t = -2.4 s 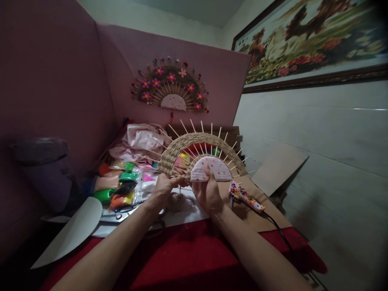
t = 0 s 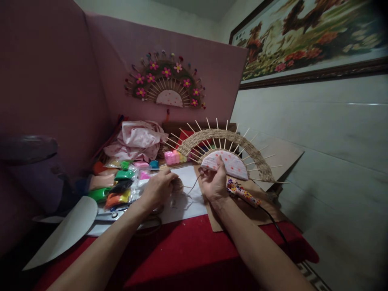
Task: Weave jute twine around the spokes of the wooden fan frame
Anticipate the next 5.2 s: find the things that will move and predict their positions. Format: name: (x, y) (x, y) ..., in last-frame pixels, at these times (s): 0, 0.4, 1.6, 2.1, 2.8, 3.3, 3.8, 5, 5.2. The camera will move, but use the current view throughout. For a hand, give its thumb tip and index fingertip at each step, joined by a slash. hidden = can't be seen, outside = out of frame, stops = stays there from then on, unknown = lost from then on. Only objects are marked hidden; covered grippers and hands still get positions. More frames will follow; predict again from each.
ball of jute twine: (176, 185) (172, 189) (169, 189) (170, 184) (172, 186) (168, 188) (164, 186) (169, 185) (169, 184)
left hand: (168, 184)/(177, 181) (168, 188)/(175, 187) (169, 187)/(175, 186) (169, 181)/(176, 179) (163, 182)/(173, 180) (159, 170)/(163, 164) (157, 167)/(160, 163) (167, 186)/(171, 184) (163, 187)/(173, 182)

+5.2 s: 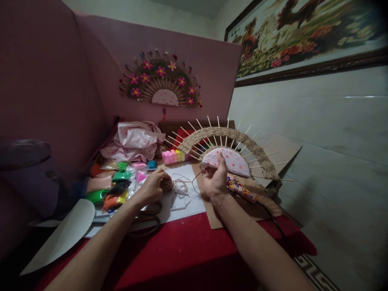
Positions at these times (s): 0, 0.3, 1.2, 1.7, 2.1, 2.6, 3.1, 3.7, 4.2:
left hand: (161, 187)/(171, 182) (157, 188)/(168, 184) (169, 183)/(164, 182) (168, 187)/(168, 182) (167, 186)/(169, 184) (168, 188)/(172, 180) (174, 190)/(174, 182) (174, 188)/(173, 182) (167, 183)/(170, 185)

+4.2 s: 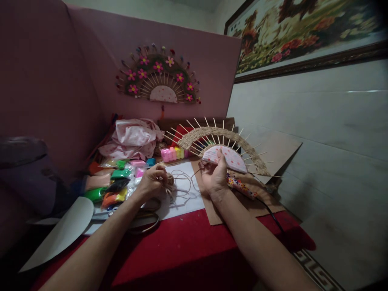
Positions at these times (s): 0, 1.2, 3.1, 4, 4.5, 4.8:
wooden fan frame with woven jute: (222, 146) (222, 146) (225, 144) (208, 171) (160, 195) (160, 195)
ball of jute twine: (167, 181) (158, 176) (158, 179) hidden hidden hidden
left hand: (165, 181)/(168, 182) (157, 171)/(156, 170) (148, 155)/(149, 153) (175, 164)/(181, 167) (154, 161)/(153, 166) (155, 164)/(153, 168)

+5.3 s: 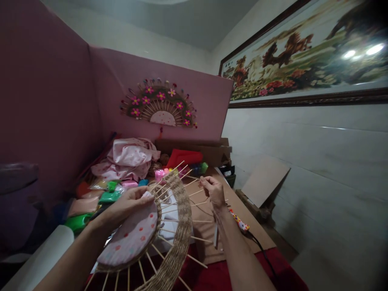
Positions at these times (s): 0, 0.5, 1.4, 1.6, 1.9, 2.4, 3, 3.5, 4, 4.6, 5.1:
wooden fan frame with woven jute: (155, 228) (156, 228) (150, 222) (150, 220) (148, 220) (148, 220) (146, 217) (145, 217) (141, 214) (140, 214) hidden
left hand: (154, 198)/(152, 200) (155, 196)/(155, 198) (150, 190)/(146, 195) (150, 189)/(142, 195) (147, 189)/(144, 193) (147, 188)/(142, 192) (144, 185)/(138, 190) (144, 185)/(138, 190) (139, 183)/(137, 184) (137, 183)/(133, 186) unknown
right hand: (202, 177)/(202, 183) (208, 176)/(204, 184) (189, 192)/(192, 197) (189, 193)/(189, 192) (191, 189)/(188, 189) (200, 181)/(200, 186) (186, 197)/(186, 198) (183, 198)/(183, 199) (188, 197)/(184, 192) (188, 193)/(186, 194) (191, 201)/(182, 195)

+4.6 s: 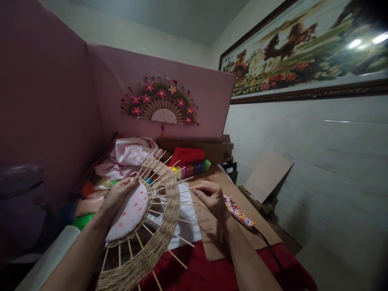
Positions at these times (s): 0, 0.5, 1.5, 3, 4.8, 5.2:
wooden fan frame with woven jute: (146, 213) hidden hidden (141, 201) (140, 195) (142, 196)
right hand: (194, 191)/(191, 192) (196, 199)/(187, 193) (188, 199)/(181, 192) (193, 198)/(185, 197) (183, 205)/(175, 202) (179, 209)/(171, 204)

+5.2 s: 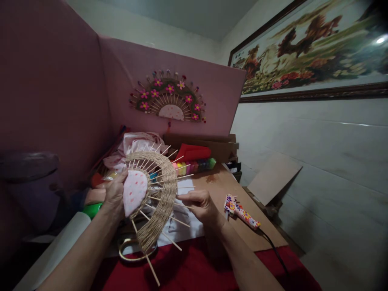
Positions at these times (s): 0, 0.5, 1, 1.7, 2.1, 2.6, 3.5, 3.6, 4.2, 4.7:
wooden fan frame with woven jute: (148, 188) (152, 187) (153, 186) (162, 174) (163, 171) (162, 170) (149, 164) (148, 163) (149, 164) (145, 167)
left hand: (131, 171)/(138, 171) (128, 174)/(142, 173) (128, 173)/(141, 172) (156, 178)/(161, 177) (158, 179)/(166, 180) (158, 179)/(162, 178) (147, 175)/(151, 172) (148, 175)/(151, 172) (149, 173)/(152, 171) (144, 172)/(146, 169)
right hand: (184, 203)/(176, 198) (180, 198)/(176, 190) (181, 199)/(175, 195) (185, 193)/(183, 191) (186, 192)/(184, 190) (185, 194)/(182, 192) (183, 195)/(178, 196) (183, 196)/(179, 198) (182, 205)/(172, 198) (184, 201)/(175, 196)

